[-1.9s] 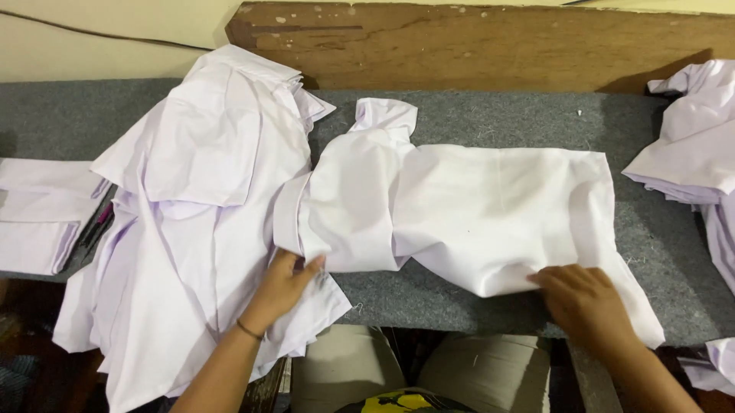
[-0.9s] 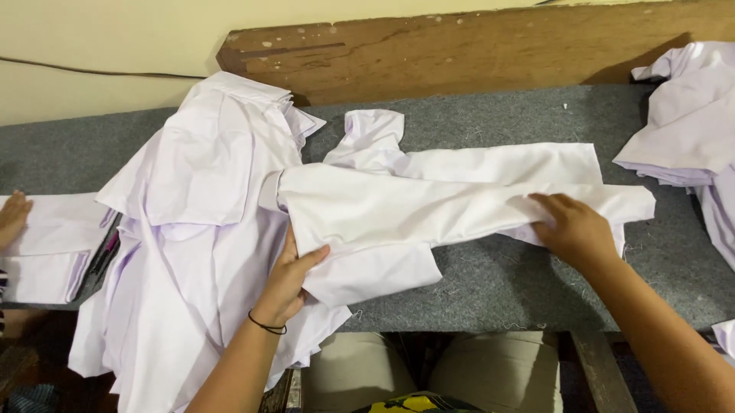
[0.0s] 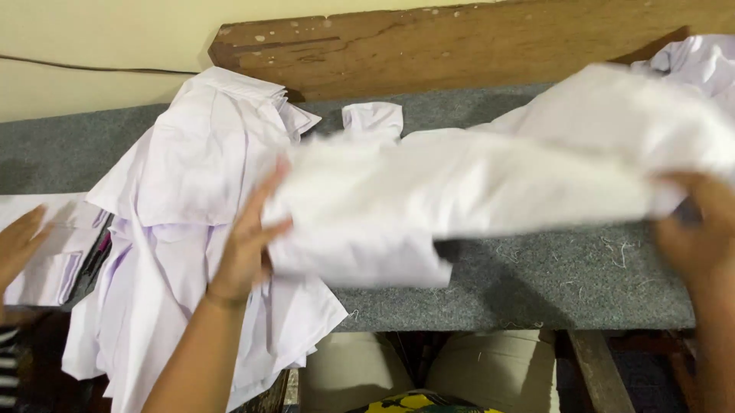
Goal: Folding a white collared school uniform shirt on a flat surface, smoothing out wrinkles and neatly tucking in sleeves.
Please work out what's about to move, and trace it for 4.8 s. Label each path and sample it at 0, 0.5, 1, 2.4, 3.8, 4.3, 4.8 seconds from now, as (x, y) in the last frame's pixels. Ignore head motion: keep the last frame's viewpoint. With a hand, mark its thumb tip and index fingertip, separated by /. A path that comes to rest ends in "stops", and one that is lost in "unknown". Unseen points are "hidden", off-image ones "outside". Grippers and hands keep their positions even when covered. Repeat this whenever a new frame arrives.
white collared shirt: (471, 189) (457, 242) (452, 241) (463, 228) (447, 192) (437, 192) (431, 192)
left hand: (293, 224)/(284, 168) (313, 336)/(330, 310) (326, 143)/(315, 133) (355, 94)/(344, 100) (358, 282)/(366, 260) (336, 277)/(342, 269) (334, 268)/(339, 265)
right hand: (657, 197)/(653, 178) (609, 331)/(597, 321) (556, 142)/(551, 133) (528, 122)/(531, 129) (422, 226)/(417, 219) (389, 244)/(389, 242) (417, 265)/(417, 264)

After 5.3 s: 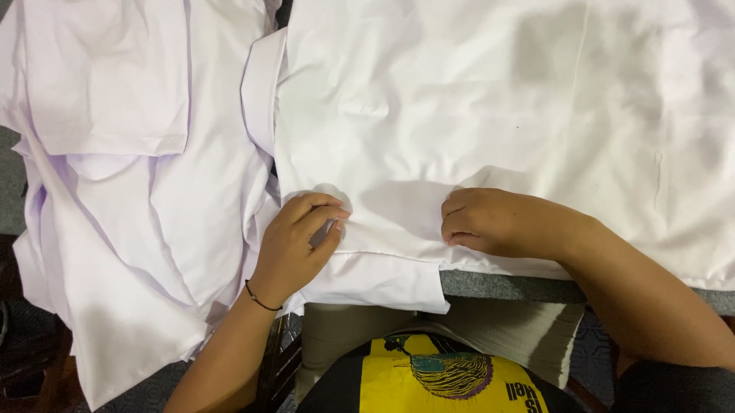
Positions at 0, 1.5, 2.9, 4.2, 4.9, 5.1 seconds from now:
white collared shirt: (494, 126) (513, 124) (461, 143) (469, 129) stops
left hand: (338, 220)/(345, 218) (344, 178)/(353, 159) (332, 228)/(325, 143) (303, 209)/(299, 138) (308, 180)/(290, 136) (310, 178)/(287, 130)
right hand: (451, 242)/(460, 245) (493, 309)/(521, 306) (421, 310)/(418, 304) (339, 241)/(288, 217) (320, 135)/(317, 128) (318, 126)/(315, 126)

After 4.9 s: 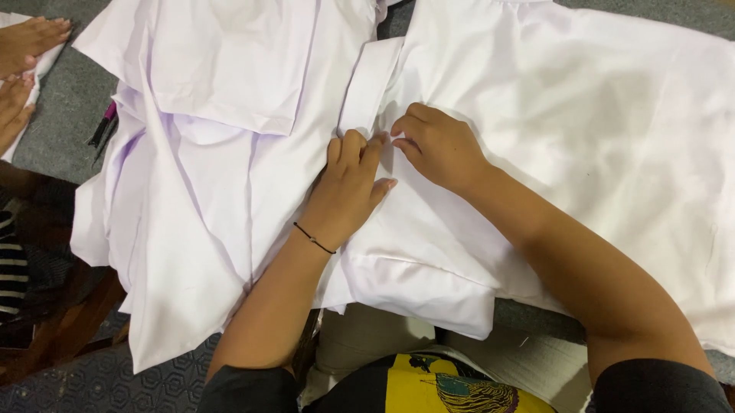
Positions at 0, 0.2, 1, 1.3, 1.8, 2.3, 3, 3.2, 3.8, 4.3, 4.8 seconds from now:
right hand: (403, 141)/(402, 134) (405, 132)/(403, 131) (408, 90)/(403, 93) (441, 52)/(441, 54) (413, 92)/(415, 76) (423, 84)/(421, 91) (416, 21)/(425, 10) (415, 11)/outside (401, 70)/(394, 64) (407, 58)/(398, 57) (361, 107)/(362, 109)

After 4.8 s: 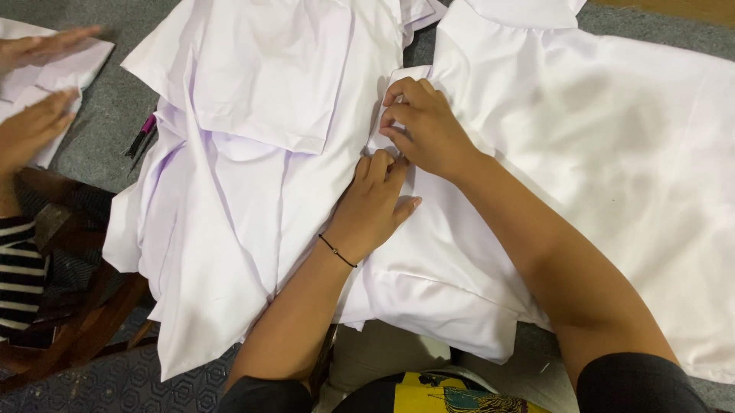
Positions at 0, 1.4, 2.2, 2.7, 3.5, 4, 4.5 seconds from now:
white collared shirt: (574, 181) (579, 190) (583, 194) (588, 194) (636, 210) (621, 201) (589, 185)
left hand: (417, 200)/(405, 163) (380, 192)/(377, 168) (388, 188)/(383, 180) (383, 202)/(389, 197) (408, 256)/(411, 227) (426, 274)/(412, 236) (400, 268)/(390, 232)
right hand: (386, 128)/(387, 130) (401, 188)/(403, 185) (444, 268)/(421, 229) (461, 291)/(438, 248) outside (578, 291)/(600, 238) outside

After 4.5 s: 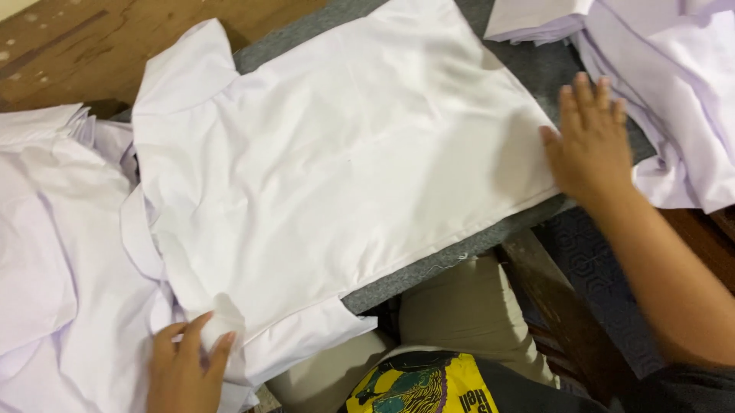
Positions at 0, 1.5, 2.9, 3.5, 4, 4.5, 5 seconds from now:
left hand: (229, 338)/(208, 316) (277, 327)/(279, 326) (280, 325)/(280, 328) (280, 325)/(280, 327) (280, 325)/(280, 327) (286, 330)/(281, 328) (268, 330)/(270, 334)
right hand: (538, 131)/(558, 88) (585, 123)/(567, 133) (564, 166)/(564, 153) (476, 232)/(470, 221) (522, 200)/(515, 194) (567, 167)/(576, 156) (583, 151)/(594, 152)

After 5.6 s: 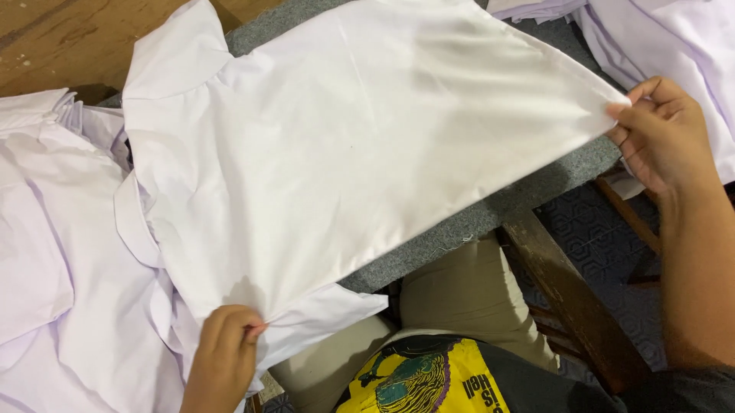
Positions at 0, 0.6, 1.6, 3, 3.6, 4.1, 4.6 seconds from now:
left hand: (257, 328)/(261, 325) (280, 328)/(289, 333) (355, 270)/(358, 230) (341, 236)/(329, 195) (295, 211)/(266, 169) (232, 200)/(218, 169) (230, 200)/(217, 169)
right hand: (607, 108)/(628, 104) (577, 149)/(588, 132) (428, 216)/(424, 172) (502, 95)/(473, 53) (382, 147)/(369, 120) (317, 157)/(303, 131) (298, 149)/(293, 115)

